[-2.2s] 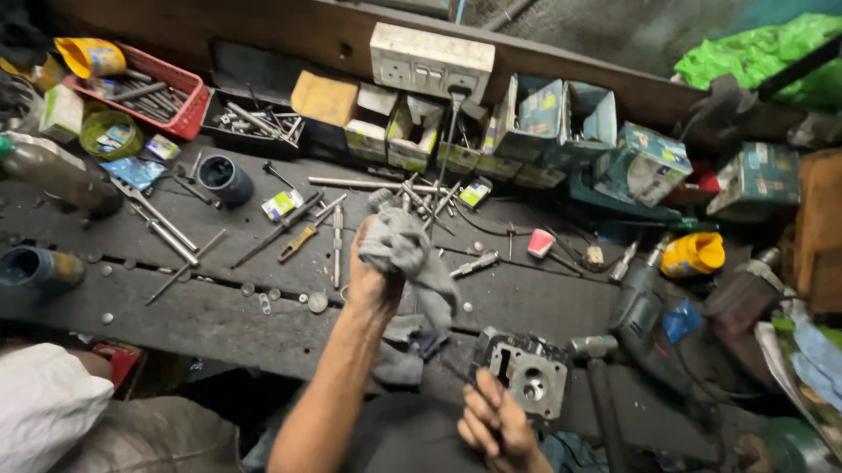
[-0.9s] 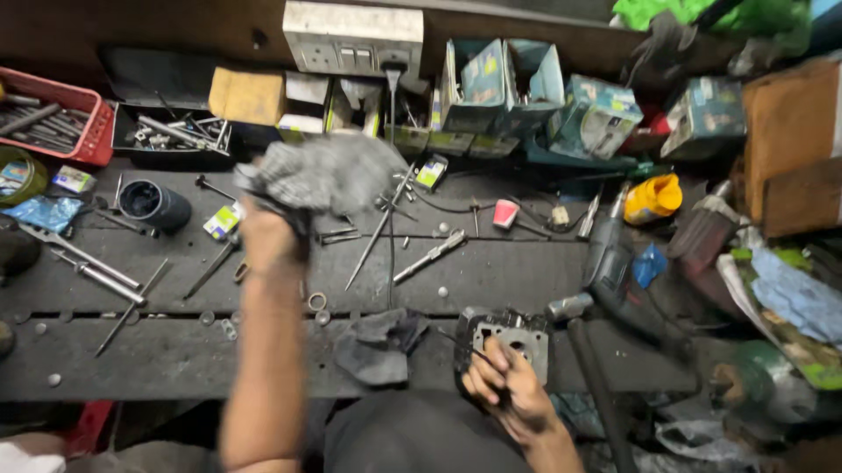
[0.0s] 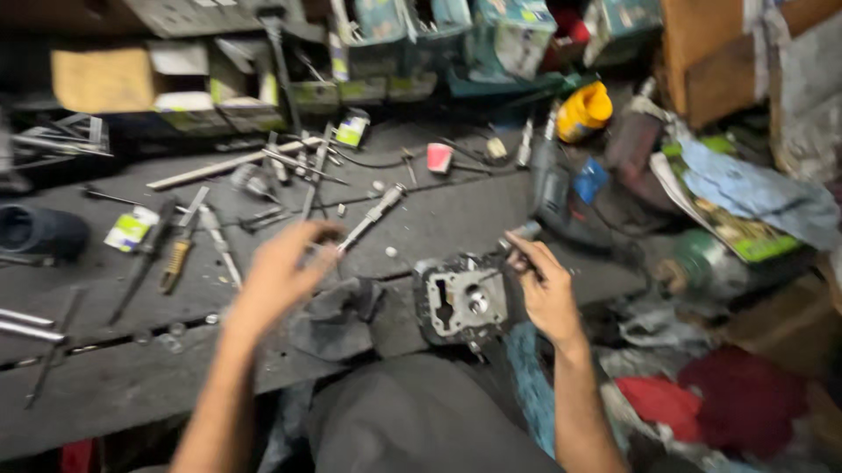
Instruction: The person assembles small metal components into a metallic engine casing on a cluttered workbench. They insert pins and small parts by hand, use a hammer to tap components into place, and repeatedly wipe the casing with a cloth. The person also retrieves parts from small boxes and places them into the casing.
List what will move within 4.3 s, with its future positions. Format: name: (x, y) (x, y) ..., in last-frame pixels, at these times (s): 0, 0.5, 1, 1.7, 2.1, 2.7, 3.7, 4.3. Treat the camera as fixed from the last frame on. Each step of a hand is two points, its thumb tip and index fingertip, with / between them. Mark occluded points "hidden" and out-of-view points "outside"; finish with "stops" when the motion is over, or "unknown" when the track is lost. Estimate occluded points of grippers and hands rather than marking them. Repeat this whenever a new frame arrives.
metal engine cylinder head: (463, 302) (465, 301) (463, 302) (487, 290) (486, 272) (482, 266) (486, 271) (487, 271)
thin metal engine valve: (514, 248) (481, 295) (474, 298) hidden hidden hidden hidden hidden
left hand: (327, 252)/(325, 226) (441, 333)/(421, 299) (465, 358)/(473, 359) (483, 276)/(463, 258) (474, 251)/(465, 239) (456, 293)/(458, 235) (474, 294)/(459, 236) (470, 291)/(459, 236)
right hand: (516, 262)/(512, 238) (481, 291)/(489, 285) (486, 308)/(473, 294) (465, 226)/(462, 224) (455, 214)/(453, 215) (452, 214)/(445, 212) stops

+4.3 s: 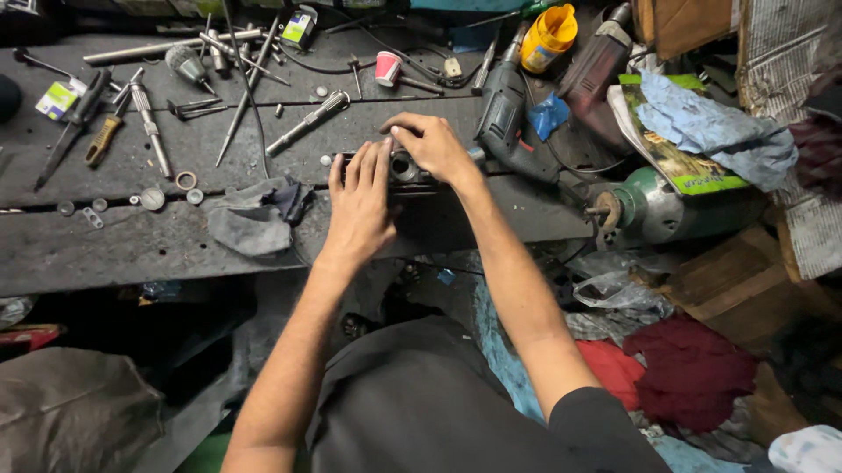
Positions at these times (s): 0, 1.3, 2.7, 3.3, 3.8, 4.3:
metal engine cylinder head: (397, 172) (395, 175) (395, 177) (396, 176) (395, 180) (376, 212)
left hand: (400, 211)/(385, 142) (396, 218)/(386, 145) (398, 215)/(387, 147) (398, 215)/(388, 147) (392, 208)/(387, 146) (369, 254)/(374, 245)
right hand: (397, 129)/(389, 125) (399, 131)/(397, 126) (400, 134)/(395, 133) (400, 133)/(395, 130) (398, 136)/(392, 133) (397, 188)/(392, 183)

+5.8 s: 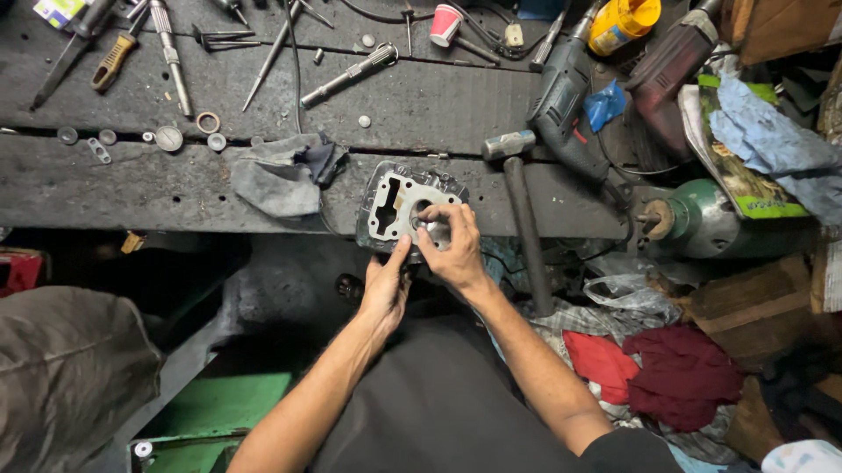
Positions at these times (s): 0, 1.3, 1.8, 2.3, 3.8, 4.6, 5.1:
metal engine cylinder head: (410, 213) (415, 209) (406, 204) (408, 211) (387, 169) (394, 129) (394, 129)
thin metal engine valve: (429, 218) hidden hidden hidden (187, 57) stops
grey sock cloth with dark cuff: (286, 175) (286, 175) (286, 175) (286, 175) (286, 175) (300, 167) (325, 184)
left hand: (405, 240)/(398, 228) (402, 239)/(392, 226) (379, 226)/(375, 197) (192, 35)/(183, 33) (364, 184)/(333, 155) (306, 189)/(311, 148) (297, 167)/(301, 155)
right hand: (423, 230)/(432, 215) outside (435, 204)/(425, 174) (498, 179)/(487, 173) (445, 193)/(457, 171) (393, 188)/(395, 154) (352, 203)/(356, 163)

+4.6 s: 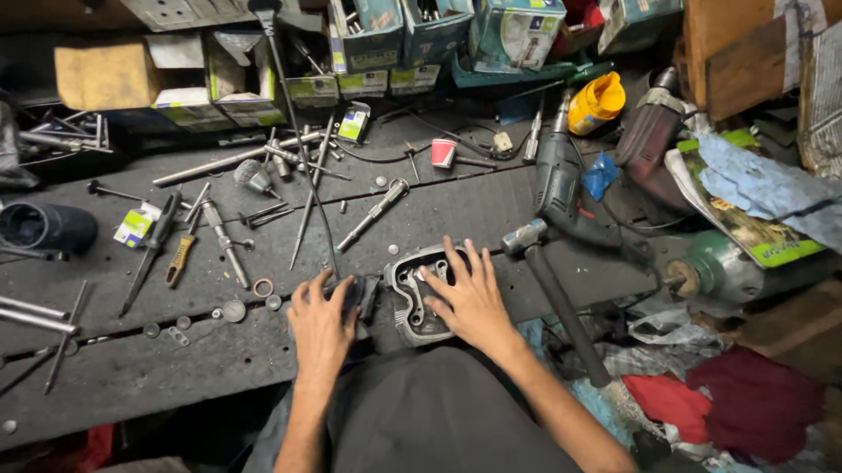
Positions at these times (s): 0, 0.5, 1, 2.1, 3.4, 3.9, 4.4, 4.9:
grey sock cloth with dark cuff: (345, 302) (375, 325) (436, 319) (436, 322) (310, 296) stops
teal cardboard box: (516, 34) (516, 34) (516, 34) (516, 34) (516, 34) (516, 34) (516, 34) (514, 17)
left hand: (351, 316)/(349, 280) (344, 309)/(345, 296) (381, 328)/(387, 317) (363, 320)/(369, 305) (404, 307)/(400, 281) (405, 259)/(398, 239) (427, 265)/(420, 247) (427, 264)/(421, 245)
right hand: (430, 300)/(424, 270) (403, 335)/(397, 298) (490, 320)/(469, 310) (441, 301)/(439, 283) unknown

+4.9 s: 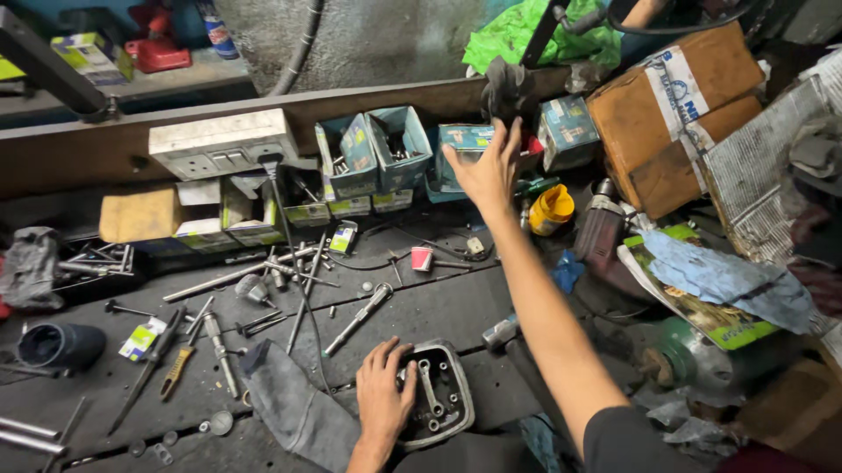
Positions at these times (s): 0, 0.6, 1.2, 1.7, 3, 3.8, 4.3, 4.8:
teal cardboard box: (467, 155) (491, 197) (473, 302) (472, 295) (452, 284) stops
teal box with brown inner flap: (568, 133) (568, 133) (568, 133) (568, 133) (522, 214) (473, 266) (492, 259) (482, 262)
left hand: (413, 365)/(406, 347) (414, 364)/(407, 344) (414, 368)/(407, 348) (414, 369)/(407, 349) (417, 358)/(408, 342) (486, 308)/(440, 237) (484, 313)/(461, 243) (489, 309)/(481, 276)
right hand: (448, 152)/(499, 120) (502, 193)/(535, 159) (473, 337)/(489, 275) (455, 320)/(487, 277) (533, 243)/(586, 218) (450, 257)/(458, 226) (523, 209)/(519, 189) (474, 263)/(472, 256)

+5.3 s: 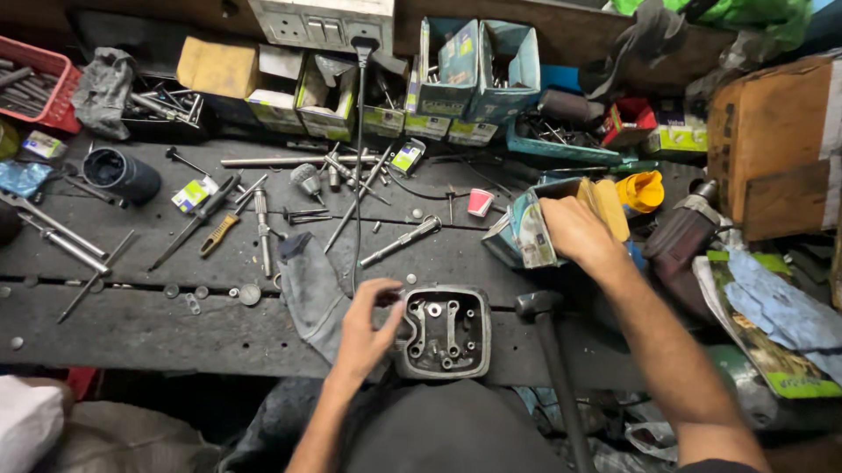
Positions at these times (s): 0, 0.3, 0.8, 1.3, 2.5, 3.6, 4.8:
small metal valve guide tube: hidden hidden (588, 223) (477, 319) (477, 326) (474, 326) (577, 238)
left hand: (404, 304)/(397, 284) (375, 304)/(369, 288) (348, 276)/(335, 258) (328, 328)/(323, 313) (464, 338)/(468, 317) (456, 327)/(458, 311) (450, 329)/(451, 317)
right hand: (538, 226)/(540, 223) (549, 212)/(553, 214) (593, 232)/(600, 221) (482, 330)/(488, 314) (488, 323)/(488, 315) (496, 319)/(488, 309) (587, 245)/(591, 233)

